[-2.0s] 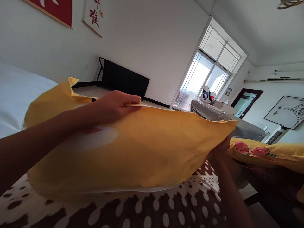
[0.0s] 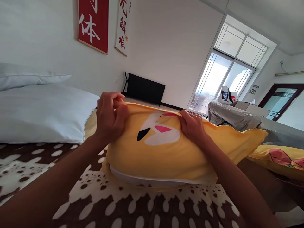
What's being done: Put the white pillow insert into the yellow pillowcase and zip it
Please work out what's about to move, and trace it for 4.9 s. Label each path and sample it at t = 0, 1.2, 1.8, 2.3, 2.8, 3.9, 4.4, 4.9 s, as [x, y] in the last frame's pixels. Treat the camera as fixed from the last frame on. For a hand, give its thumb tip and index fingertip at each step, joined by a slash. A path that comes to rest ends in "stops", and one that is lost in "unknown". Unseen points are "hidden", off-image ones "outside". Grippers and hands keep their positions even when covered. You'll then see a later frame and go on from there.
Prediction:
yellow rabbit-print pillowcase: [166, 146] [169, 142] [170, 134] [174, 135] [183, 137] [156, 159] [153, 171] [147, 166]
white pillow insert: [147, 182] [135, 182] [150, 176] [162, 164] [160, 169] [158, 149] [146, 146] [147, 138]
left hand: [126, 105]/[123, 99] [118, 111]/[114, 122] [101, 84]/[103, 103] [132, 152]/[135, 138] [130, 119]/[125, 126] [133, 144]/[126, 152] [113, 139]/[105, 141] unknown
right hand: [182, 114]/[181, 120] [145, 165]/[142, 162] [177, 158]/[166, 149] [159, 141]/[154, 134] [143, 123]/[138, 127] unknown

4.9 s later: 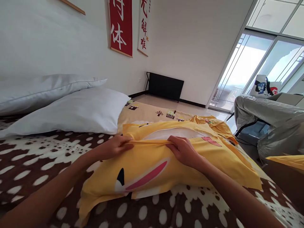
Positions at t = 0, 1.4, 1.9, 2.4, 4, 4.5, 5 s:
yellow rabbit-print pillowcase: [169, 161] [161, 125] [166, 124] [164, 123] [169, 118] [166, 121] [166, 122]
white pillow insert: [169, 134] hidden [162, 138] [166, 145] [165, 137] [168, 146] [159, 142]
right hand: [168, 144]/[172, 149] [299, 116]/[277, 133] [191, 149]/[196, 151] [205, 159]/[203, 158] [212, 164]/[214, 169] [212, 162]/[209, 161] unknown

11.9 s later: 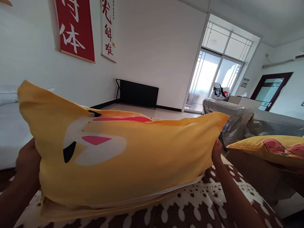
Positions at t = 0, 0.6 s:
left hand: [55, 142]/[50, 147] [60, 130]/[50, 143]

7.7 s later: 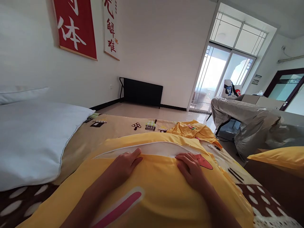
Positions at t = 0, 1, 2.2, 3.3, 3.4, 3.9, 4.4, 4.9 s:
yellow rabbit-print pillowcase: [154, 177] [155, 178] [149, 146] [153, 165] [149, 153] [157, 155] [157, 159] [160, 157]
white pillow insert: [154, 149] [155, 149] hidden hidden [171, 113] [168, 180] [166, 196] [178, 199]
left hand: [141, 157]/[136, 162] [142, 155]/[138, 160] [113, 91]/[110, 95] [107, 106]/[83, 117] [96, 121]/[68, 132] [117, 190]/[102, 199] [112, 206]/[101, 213] [160, 184]/[168, 166]
right hand: [179, 164]/[176, 160] [179, 164]/[175, 160] [212, 114]/[212, 119] [215, 113]/[219, 125] [235, 122]/[232, 132] [206, 171]/[211, 175] [218, 166]/[215, 158] [196, 172]/[193, 174]

